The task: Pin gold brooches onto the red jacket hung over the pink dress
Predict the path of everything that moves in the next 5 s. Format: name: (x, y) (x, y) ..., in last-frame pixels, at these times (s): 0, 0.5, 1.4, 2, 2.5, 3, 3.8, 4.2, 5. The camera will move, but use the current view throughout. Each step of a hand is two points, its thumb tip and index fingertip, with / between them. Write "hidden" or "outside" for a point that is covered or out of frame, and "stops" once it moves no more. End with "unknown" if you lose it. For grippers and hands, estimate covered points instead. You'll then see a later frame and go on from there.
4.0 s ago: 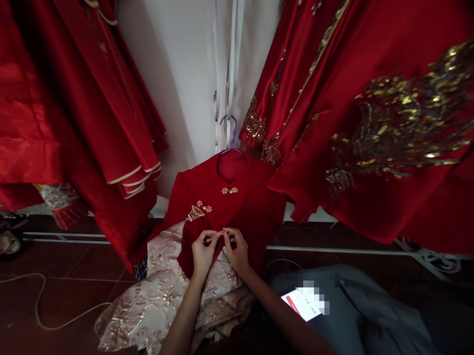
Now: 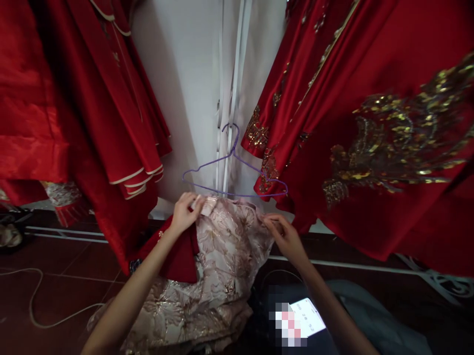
red jacket with gold clasps: (175, 256) (175, 256) (175, 256) (175, 256) (175, 256) (175, 256) (182, 220) (181, 214) (176, 212)
left hand: (203, 203)/(203, 203) (230, 215)/(232, 216) (221, 202)/(224, 201) (181, 195)/(183, 193) (184, 184)/(187, 183) (177, 222)/(175, 206) (205, 168)/(205, 167) (193, 181)/(192, 182) (183, 172)/(179, 181)
right hand: (267, 225)/(264, 222) (311, 190)/(311, 191) (274, 175)/(272, 173) (275, 174)/(273, 174) (274, 176)/(273, 175) (271, 177)/(272, 176) (271, 182)/(272, 183) (260, 173)/(271, 183) (246, 160)/(253, 173)

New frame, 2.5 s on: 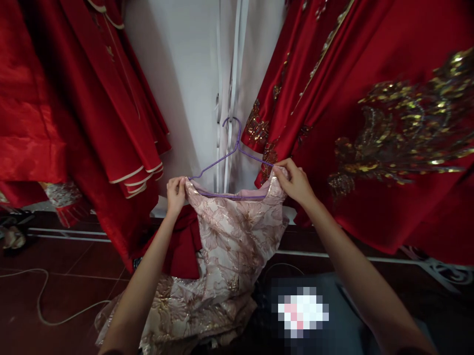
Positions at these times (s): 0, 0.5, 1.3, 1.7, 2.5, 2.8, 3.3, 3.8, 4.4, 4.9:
red jacket with gold clasps: (180, 248) (180, 248) (184, 217) (183, 211) (178, 209) (196, 206) (190, 201) (198, 200) (198, 204) (195, 203)
left hand: (184, 181)/(187, 180) (179, 220)/(176, 204) (205, 165)/(205, 163) (194, 178)/(193, 179) (183, 169)/(179, 178) (218, 157)/(219, 165) (203, 166)/(200, 175) (207, 170)/(205, 178) (207, 171)/(206, 180) (204, 169)/(201, 179)
right hand: (275, 171)/(274, 169) (272, 172)/(273, 171) (272, 177)/(273, 178) (261, 168)/(272, 178) (247, 155)/(254, 168) (243, 159)/(249, 175) (234, 170)/(229, 175) (243, 170)/(243, 161) (248, 190)/(239, 187) (229, 184)/(231, 189)

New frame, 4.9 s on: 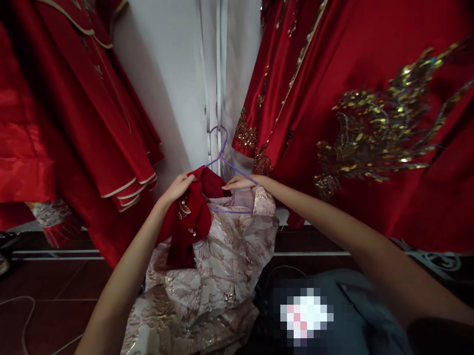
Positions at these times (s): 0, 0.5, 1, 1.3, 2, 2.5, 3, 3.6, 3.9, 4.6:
red jacket with gold clasps: (190, 212) (193, 211) (203, 204) (206, 204) (221, 197) (223, 202) (222, 203) (222, 202) (223, 206) (223, 208)
left hand: (197, 177)/(194, 187) (196, 177)/(192, 186) (202, 181)/(196, 190) (203, 186)/(198, 195) (213, 199)/(210, 197) (218, 212)/(211, 204) (223, 214)/(224, 209) (222, 212)/(225, 212) (224, 208)/(225, 207) (206, 226)/(200, 220)
right hand: (223, 190)/(225, 194) (229, 185)/(231, 176) (282, 163)/(281, 158) (288, 180)/(290, 175) (236, 212)/(238, 209) (227, 214)/(225, 207) (228, 208)/(224, 202) (225, 209)/(222, 199) (234, 221)/(234, 198) (222, 225)/(225, 216)

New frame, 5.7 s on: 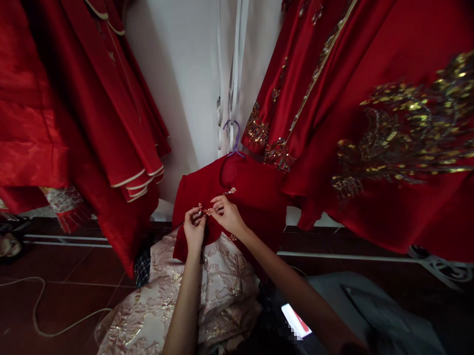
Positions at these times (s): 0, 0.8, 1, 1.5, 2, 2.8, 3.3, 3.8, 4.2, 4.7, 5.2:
left hand: (205, 216)/(198, 210) (206, 215)/(204, 208) (205, 214)/(205, 209) (205, 239)/(197, 229) (196, 235)/(195, 229) (215, 238)/(213, 229) (217, 239)/(215, 229) (216, 238)/(215, 230) (216, 239)/(215, 235) stops
right hand: (212, 211)/(212, 203) (210, 210)/(210, 204) (210, 210)/(210, 204) (237, 234)/(236, 229) (234, 242)/(238, 241) (222, 230)/(223, 231) (229, 234)/(230, 234) (227, 234)/(227, 234) (223, 234)/(223, 233) stops

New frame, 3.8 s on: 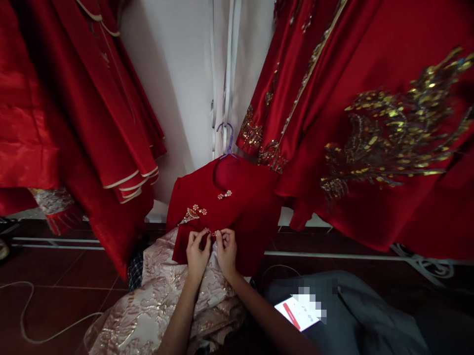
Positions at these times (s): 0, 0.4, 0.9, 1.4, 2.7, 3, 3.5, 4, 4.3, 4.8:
left hand: (210, 239)/(209, 230) (210, 240)/(208, 236) stops
right hand: (220, 235)/(220, 235) (216, 235)/(217, 234) (217, 236)/(217, 234) (215, 236)/(215, 234) (214, 237)/(213, 232) stops

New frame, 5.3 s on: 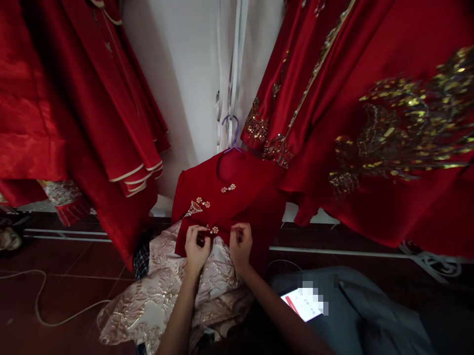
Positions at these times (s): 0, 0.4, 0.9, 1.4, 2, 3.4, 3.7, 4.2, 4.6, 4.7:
red jacket with gold clasps: (228, 203) (228, 204) (228, 204) (229, 203) (229, 203) (230, 204) (227, 195) (179, 226) stops
pink brocade dress: (199, 291) (199, 291) (199, 291) (199, 291) (199, 291) (199, 291) (199, 291) (219, 264) (220, 260) (220, 261)
left hand: (205, 237)/(207, 231) (213, 238)/(212, 232) (214, 236)/(211, 234) (212, 238)/(211, 236) (204, 209)/(205, 207) (231, 189)/(233, 188) (195, 176)/(196, 161) (177, 198)/(177, 201) (197, 178)/(193, 177) (202, 173)/(200, 174)
right hand: (235, 231)/(233, 230) (223, 234)/(219, 228) (222, 236)/(217, 230) (223, 234)/(217, 231) (227, 233)/(224, 239) (239, 187)/(237, 181) (238, 175)/(255, 174) (275, 179)/(278, 184) (276, 172)/(273, 175) (276, 173)/(273, 174)

